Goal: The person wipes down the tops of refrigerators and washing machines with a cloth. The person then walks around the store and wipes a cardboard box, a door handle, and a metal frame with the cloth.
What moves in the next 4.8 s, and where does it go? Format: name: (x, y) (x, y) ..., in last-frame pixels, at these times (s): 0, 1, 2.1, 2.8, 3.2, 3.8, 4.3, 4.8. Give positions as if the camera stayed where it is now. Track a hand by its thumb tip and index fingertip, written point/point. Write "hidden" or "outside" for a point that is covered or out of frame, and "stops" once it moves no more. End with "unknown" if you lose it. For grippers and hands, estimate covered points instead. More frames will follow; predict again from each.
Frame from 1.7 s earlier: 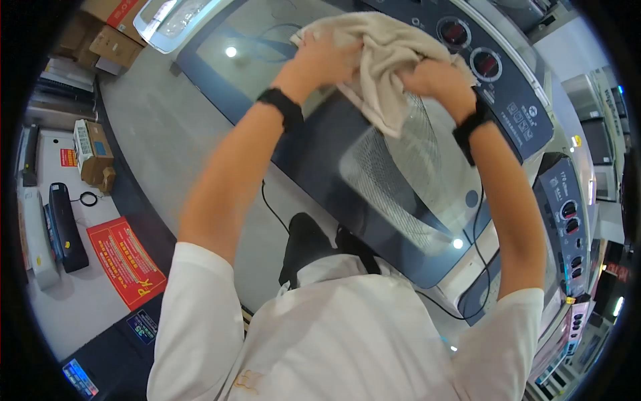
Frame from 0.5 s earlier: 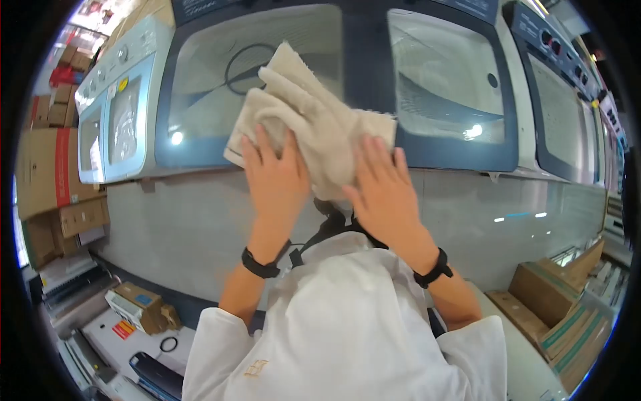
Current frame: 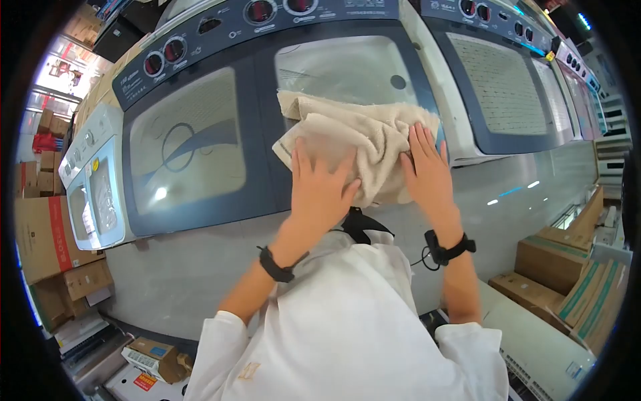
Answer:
beige cloth towel: (366, 138) (379, 121) (271, 159) (149, 197) (147, 201) (217, 171) (200, 184) (375, 148)
left hand: (346, 182)/(348, 152) (372, 158)/(371, 126) (256, 202)/(237, 182) (140, 208)/(131, 196) (161, 237)/(147, 222) (235, 221)/(227, 198) (213, 226)/(206, 211) (351, 190)/(366, 167)
right hand: (400, 157)/(410, 129) (433, 141)/(435, 112) (352, 192)/(336, 152) (178, 236)/(162, 214) (176, 234)/(165, 213) (253, 222)/(244, 208) (240, 233)/(229, 215) (432, 177)/(431, 157)

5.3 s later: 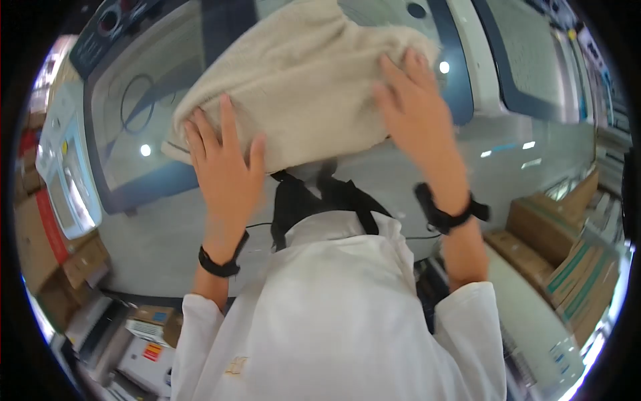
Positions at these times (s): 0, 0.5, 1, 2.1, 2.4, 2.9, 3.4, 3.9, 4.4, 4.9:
beige cloth towel: (301, 90) (156, 168) (119, 179) (72, 216) (71, 220) (65, 218) (59, 200) (62, 191) (67, 174) (77, 165)
left hand: (262, 138)/(230, 99) (166, 200)/(136, 187) (131, 195)/(114, 185) (75, 223)/(70, 219) (76, 231)/(70, 225) (69, 228)/(65, 220) (63, 204)/(59, 194) (65, 194)/(59, 183) (67, 175)/(60, 162) (74, 166)/(68, 149)
right hand: (373, 96)/(386, 64) (210, 186)/(190, 153) (152, 201)/(136, 186) (79, 220)/(73, 213) (81, 236)/(75, 230) (71, 228)/(66, 221) (65, 216)/(62, 207) (66, 196)/(63, 187) (71, 173)/(65, 163) (79, 159)/(76, 146)

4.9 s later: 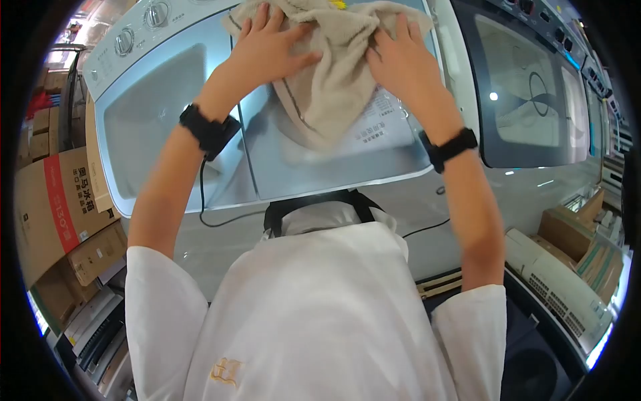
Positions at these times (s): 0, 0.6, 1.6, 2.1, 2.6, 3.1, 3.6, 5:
beige cloth towel: (333, 60) (356, 93) (140, 196) (123, 284) (83, 272) (74, 276) (61, 270) (46, 252)
left hand: (308, 59)/(311, 20) (325, 85)/(325, 47) (166, 231)/(151, 216) (135, 285)/(131, 277) (86, 290)/(81, 289) (81, 293)/(77, 296) (67, 281)/(65, 286) (50, 258)/(49, 263)
right hand: (371, 54)/(377, 31) (392, 88)/(400, 59) (168, 234)/(157, 213) (113, 284)/(106, 276) (96, 270)/(90, 265) (74, 261)/(75, 259) (61, 266)/(60, 261) (48, 252)/(47, 251)

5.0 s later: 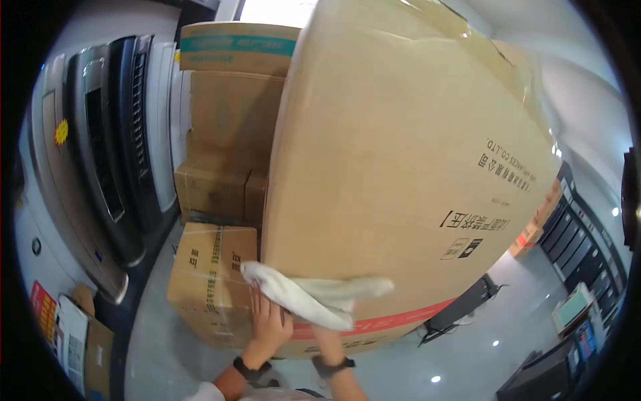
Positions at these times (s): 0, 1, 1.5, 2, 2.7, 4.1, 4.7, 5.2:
beige cloth towel: (316, 295) (450, 290) (494, 292) (531, 290) (537, 276) (527, 229) (517, 206) (504, 196)
left hand: (288, 309)/(273, 284) (439, 296)/(443, 276) (495, 289)/(490, 279) (532, 290)/(531, 285) (535, 273)/(534, 273) (526, 226)/(525, 226) (517, 204)/(515, 204) (505, 200)/(502, 200)
right hand: (310, 308)/(316, 294) (450, 294)/(442, 286) (497, 294)/(494, 287) (529, 291)/(530, 289) (538, 274)/(537, 273) (527, 230)/(527, 230) (517, 206)/(517, 206) (506, 193)/(505, 192)

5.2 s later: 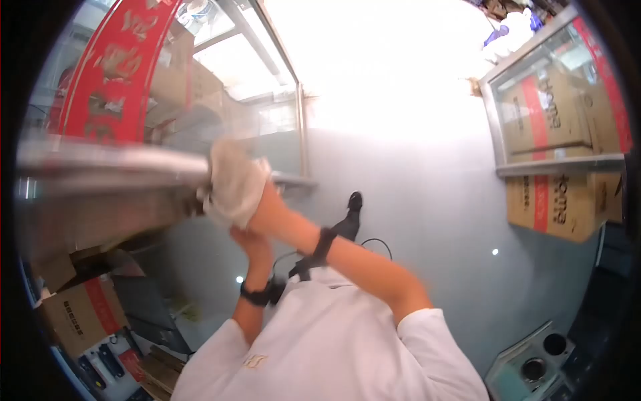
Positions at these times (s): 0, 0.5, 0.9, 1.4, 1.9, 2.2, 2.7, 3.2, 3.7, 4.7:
beige cloth towel: (235, 185) (291, 149) outside outside outside outside outside outside outside outside
left hand: (240, 216)/(232, 206) (309, 175)/(295, 172) outside/(374, 1) outside outside outside outside outside outside outside
right hand: (210, 194)/(218, 167) (289, 131)/(292, 138) outside outside outside outside outside outside outside outside

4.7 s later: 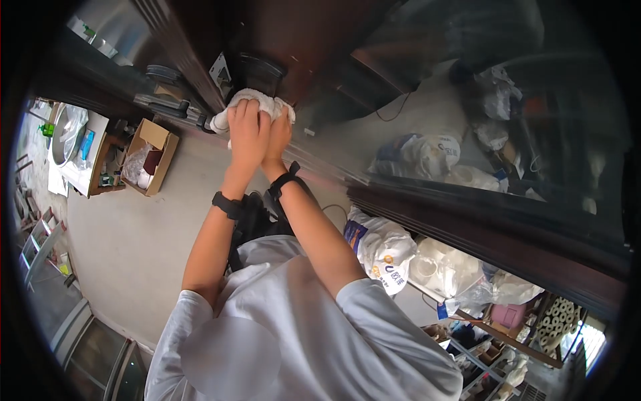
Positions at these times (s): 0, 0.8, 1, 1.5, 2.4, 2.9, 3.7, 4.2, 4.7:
beige cloth towel: (252, 106) (317, 27) outside outside outside outside outside outside outside
dark brown door with glass panel: (456, 115) (466, 85) (471, 77) (489, 60) outside outside outside outside hidden
left hand: (263, 112)/(260, 107) (293, 17)/(294, 17) outside outside outside outside outside outside outside
right hand: (260, 112)/(276, 104) (336, 30)/(330, 29) outside outside outside outside outside outside outside

